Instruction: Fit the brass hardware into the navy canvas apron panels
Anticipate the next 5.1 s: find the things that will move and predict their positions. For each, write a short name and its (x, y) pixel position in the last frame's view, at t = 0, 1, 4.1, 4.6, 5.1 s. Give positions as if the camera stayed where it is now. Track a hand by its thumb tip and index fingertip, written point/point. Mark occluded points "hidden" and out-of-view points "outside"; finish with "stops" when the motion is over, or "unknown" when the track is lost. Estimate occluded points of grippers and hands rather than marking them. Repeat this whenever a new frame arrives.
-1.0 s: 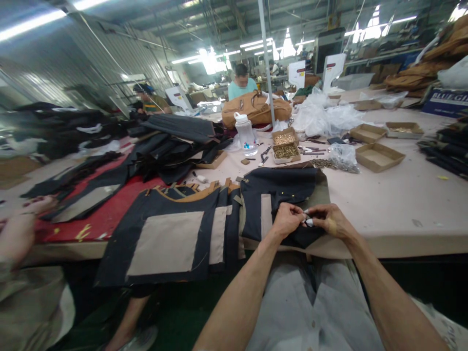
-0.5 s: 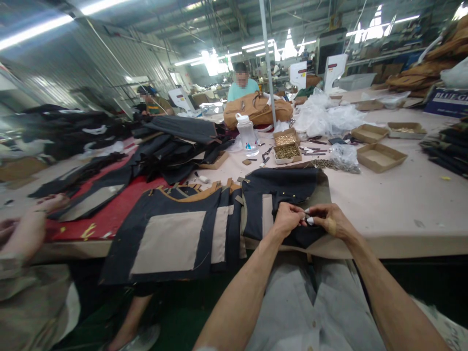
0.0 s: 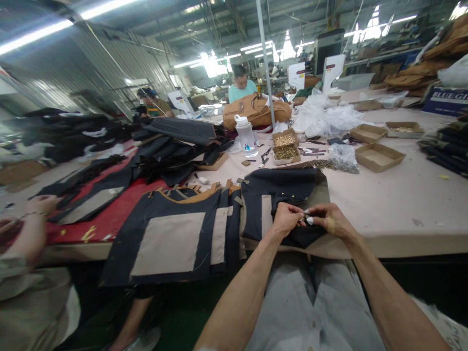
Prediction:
left hand: (304, 215)/(306, 214) (296, 213)/(294, 210) unknown

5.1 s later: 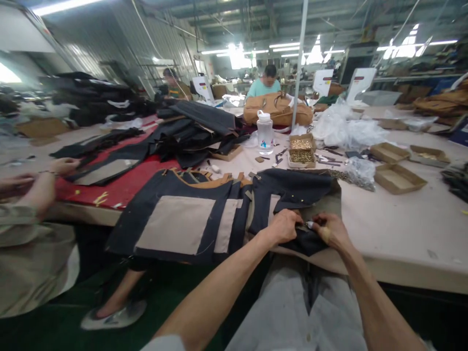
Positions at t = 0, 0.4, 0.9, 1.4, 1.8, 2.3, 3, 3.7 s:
left hand: (292, 231)/(303, 229) (290, 221)/(301, 220) (288, 218)/(298, 218) (289, 220)/(299, 219) (295, 225)/(303, 223) stops
right hand: (311, 225)/(311, 224) (344, 193)/(343, 190) (335, 171)/(333, 170) (335, 168)/(335, 167) (336, 202)/(339, 198) (309, 220)/(302, 219) (307, 226)/(300, 221) (309, 222)/(305, 219)

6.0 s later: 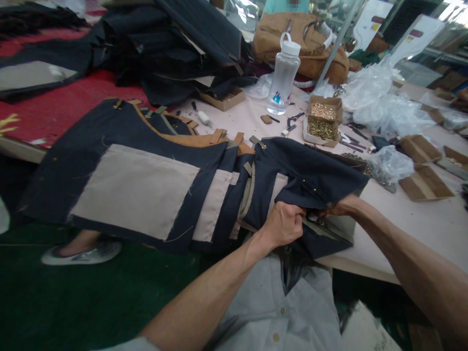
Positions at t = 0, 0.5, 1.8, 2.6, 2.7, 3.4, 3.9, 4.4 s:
navy canvas apron panel with olive lining: (303, 189) (304, 190) (304, 196) (305, 196) (306, 195) (307, 197) (304, 198) (307, 204)
left hand: (298, 217)/(307, 217) (299, 215)/(309, 215) (298, 217)/(303, 216) (300, 218)/(304, 216) (299, 217)/(304, 216) (302, 218)/(292, 194) (313, 228)/(306, 202) (301, 243)/(307, 235)

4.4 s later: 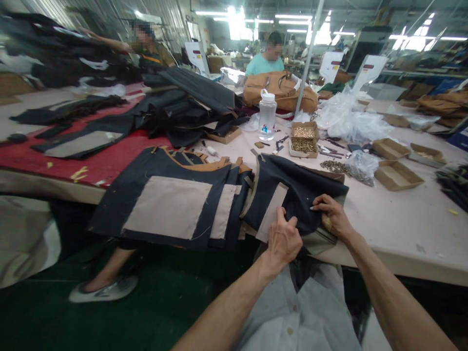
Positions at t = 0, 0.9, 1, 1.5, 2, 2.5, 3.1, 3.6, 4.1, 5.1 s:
left hand: (291, 228)/(297, 223) (288, 234)/(286, 227) (288, 233)/(286, 227) (290, 230)/(288, 222) (293, 212)/(293, 210) (292, 210)/(292, 211) (292, 211)/(292, 209) (292, 211)/(291, 211) (293, 212)/(292, 211) (295, 205)/(292, 204)
right hand: (325, 215)/(313, 213) (288, 190)/(297, 176) (286, 192)/(296, 177) (281, 193)/(289, 178) (329, 219)/(326, 212) (307, 226)/(301, 219) (305, 220)/(304, 219) (306, 220)/(303, 216) (305, 220)/(301, 216) (367, 222)/(363, 218)

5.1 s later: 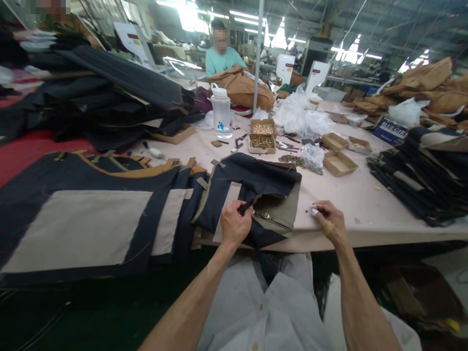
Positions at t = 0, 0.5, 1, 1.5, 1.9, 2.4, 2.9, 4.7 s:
navy canvas apron panel with olive lining: (250, 198) (245, 199) (241, 198) (239, 198) (241, 200) (241, 201) (245, 201) (245, 199)
left hand: (250, 207)/(248, 206) (247, 206)/(245, 205) (244, 207)/(245, 206) (241, 209)/(244, 208) (240, 213)/(244, 210) (241, 214)/(243, 211) stops
right hand: (317, 212)/(314, 209) (307, 209)/(304, 210) (316, 183)/(312, 181) (284, 162)/(283, 162) (282, 164)/(283, 162) (285, 164)/(285, 164) (289, 155)/(289, 158) (256, 215)/(261, 212)

